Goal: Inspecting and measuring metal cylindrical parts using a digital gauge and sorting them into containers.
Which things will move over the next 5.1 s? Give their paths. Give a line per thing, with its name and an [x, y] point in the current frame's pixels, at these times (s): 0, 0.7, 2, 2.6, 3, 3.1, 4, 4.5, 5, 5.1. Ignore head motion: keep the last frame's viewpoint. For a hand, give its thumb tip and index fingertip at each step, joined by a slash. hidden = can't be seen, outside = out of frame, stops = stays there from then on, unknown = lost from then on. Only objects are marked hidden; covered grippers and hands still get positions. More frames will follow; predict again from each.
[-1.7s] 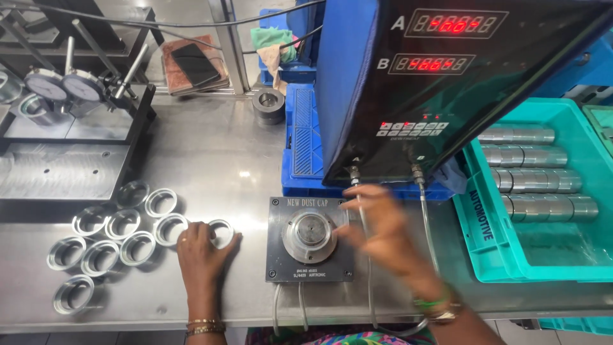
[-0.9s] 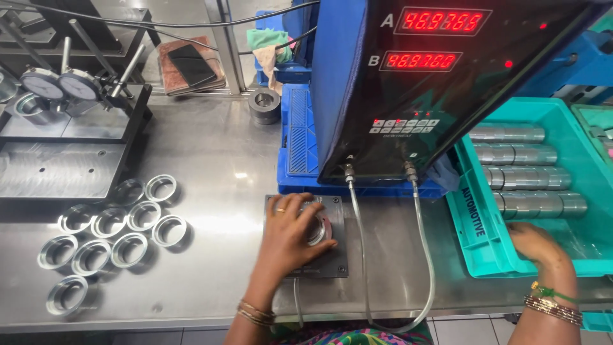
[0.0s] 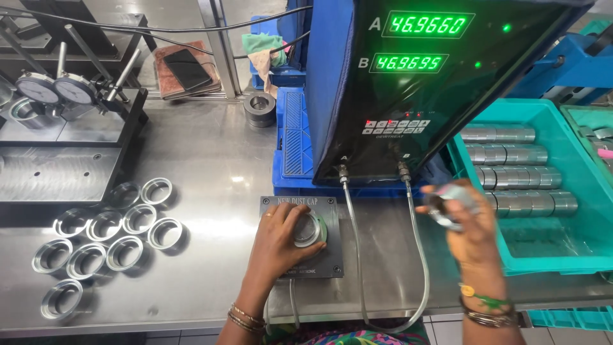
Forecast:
shiny metal dust cap: [305, 229] [212, 240] [177, 205] stops
shiny metal dust cap: [450, 207] [290, 229] [301, 231] [302, 233] [297, 223] [269, 212] hidden hidden [175, 235] [175, 235]
shiny metal dust cap: hidden hidden hidden hidden hidden hidden [544, 200] [292, 222] [301, 224] [301, 224]
left hand: [323, 249]/[308, 210] [234, 240]/[207, 245] [315, 260]/[294, 212] [321, 263]/[302, 211] [313, 246]/[290, 222] [294, 232]/[266, 225] [197, 213]/[178, 220] [192, 212]/[173, 218] [224, 204]/[207, 206] [269, 211]/[252, 201]
right hand: [458, 201]/[453, 190] [277, 249]/[288, 226] [481, 227]/[488, 215] [496, 218]/[490, 202] [478, 227]/[475, 222] [481, 222]/[475, 220] [560, 195]/[543, 201] [280, 238]/[284, 212] [314, 225]/[326, 188] [376, 183]/[393, 163]

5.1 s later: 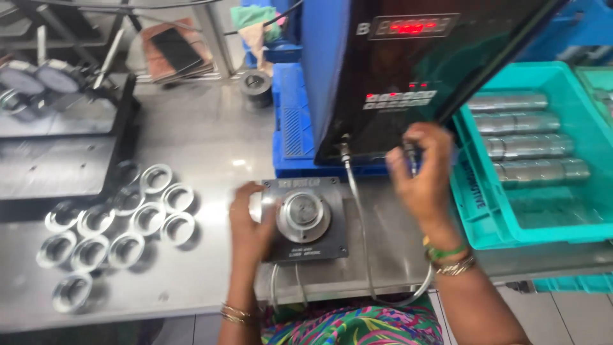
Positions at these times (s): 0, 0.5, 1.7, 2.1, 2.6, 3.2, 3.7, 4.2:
light blue cloth: [441, 149] [440, 140] [360, 169] [313, 188] [284, 256] [282, 181] [265, 212] [340, 234]
shiny metal dust cap: [303, 211] [303, 211] [290, 195] [205, 218] [221, 228] [213, 224] stops
left hand: [270, 198]/[252, 189] [296, 236]/[279, 188] [317, 219]/[288, 173] [232, 215]/[197, 201] [240, 222]/[227, 215] [267, 188]/[261, 172] [304, 238]/[281, 226] [345, 251]/[334, 234]
right hand: [381, 164]/[399, 141] [435, 146]/[446, 136] [373, 183]/[383, 152] [308, 232]/[315, 187] [316, 287]/[292, 260] [370, 192]/[360, 182] [370, 196]/[364, 194] [378, 194]/[373, 192]

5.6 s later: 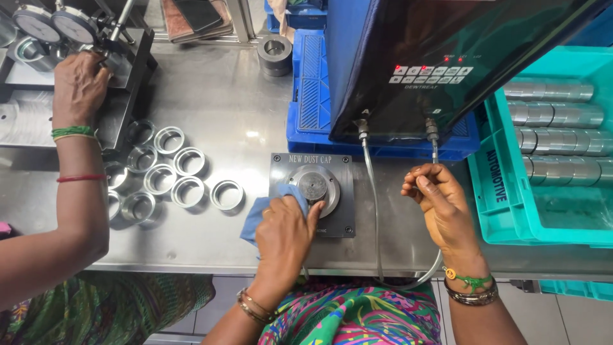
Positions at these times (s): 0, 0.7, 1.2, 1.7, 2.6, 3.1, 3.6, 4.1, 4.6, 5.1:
light blue cloth: [271, 213] [366, 202] [373, 204] [440, 186] [397, 194] [406, 195] [390, 194] [419, 198] [423, 199] [440, 190]
left hand: [323, 203]/[290, 214] [378, 205]/[363, 208] [337, 190]/[357, 182] [424, 232]/[405, 194] [348, 179]/[367, 182] [411, 205]/[395, 184] [333, 162]/[335, 166] [347, 180]/[334, 156] [403, 233]/[418, 219] [405, 230]/[407, 217]
right hand: [423, 180]/[419, 176] [437, 192]/[420, 180] [413, 211]/[409, 190] [502, 184]/[486, 163] [485, 176]/[415, 168] [451, 206]/[410, 202] [454, 184]/[431, 180] [505, 183]/[498, 165] [469, 192]/[451, 188] [484, 189]/[463, 166]

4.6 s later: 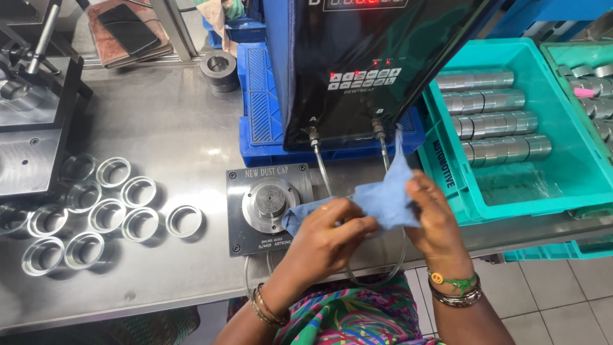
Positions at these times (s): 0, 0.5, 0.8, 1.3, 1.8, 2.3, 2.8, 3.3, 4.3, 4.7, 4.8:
light blue cloth: [375, 201] [389, 191] [398, 206] [373, 211] [367, 219] [369, 190] [392, 188] [372, 186] [358, 192] [353, 212] [353, 208]
left hand: [359, 237]/[369, 222] [359, 234]/[358, 222] [287, 274]/[287, 270] [326, 193]/[332, 204] [280, 173]/[293, 177] [280, 173]/[290, 167] [312, 201]/[308, 179] [327, 185]/[329, 178] [339, 229]/[333, 193] [332, 201]/[321, 183] [332, 202]/[311, 171]
right hand: [416, 189]/[402, 187] [428, 186]/[409, 165] [493, 174]/[475, 158] [446, 166]/[400, 170] [435, 218]/[420, 167] [429, 182]/[419, 167] [461, 174]/[476, 145] [434, 169]/[407, 153] [373, 227]/[371, 186] [374, 195]/[367, 194] [379, 187]/[367, 185]

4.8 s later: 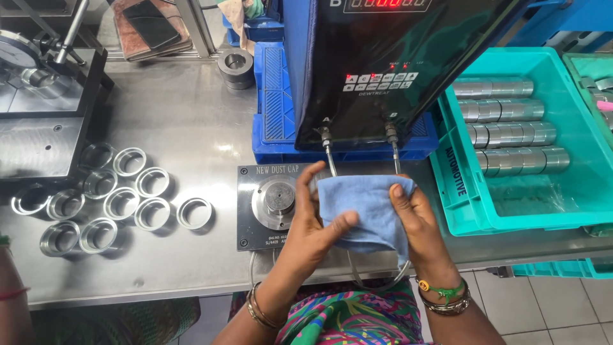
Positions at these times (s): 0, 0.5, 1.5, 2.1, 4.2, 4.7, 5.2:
light blue cloth: [364, 211] [215, 60] [276, 109] stops
left hand: [343, 203]/[323, 172] [239, 93]/[230, 66] [282, 190]/[283, 193] [280, 195]/[280, 197] outside [267, 9]/[259, 16] [297, 157]/[298, 145]
right hand: [391, 191]/[379, 188] [462, 176]/[445, 172] [478, 182]/[475, 164] [481, 183]/[472, 163] unknown

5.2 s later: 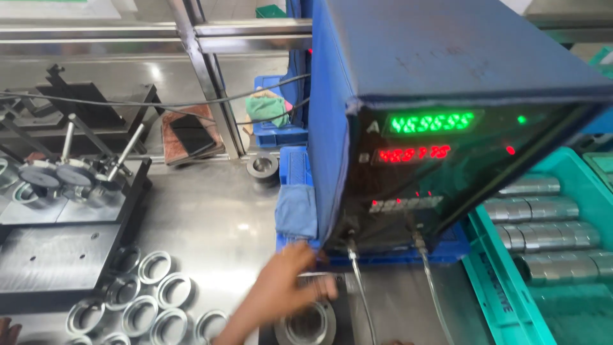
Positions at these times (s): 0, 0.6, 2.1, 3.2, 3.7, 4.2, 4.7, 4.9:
shiny metal dust cap: [306, 322] [310, 320] [237, 293] [186, 322] stops
shiny metal dust cap: hidden hidden [555, 262] [304, 314] [306, 321] [306, 322] [306, 319] [300, 312]
shiny metal dust cap: hidden hidden hidden hidden [528, 257] [545, 277] [547, 265] [526, 274]
left hand: [319, 274]/[319, 257] outside/[319, 305] [253, 284]/[230, 297] [331, 331]/[297, 285] outside/[301, 293] outside/[299, 299] outside/[308, 290] outside/[301, 307]
right hand: outside/[375, 341] [534, 251]/[533, 243] [539, 267]/[544, 259] [527, 254]/[526, 250] [519, 284]/[515, 255] [535, 282]/[557, 280] [548, 265]/[552, 252] [545, 265]/[540, 270]

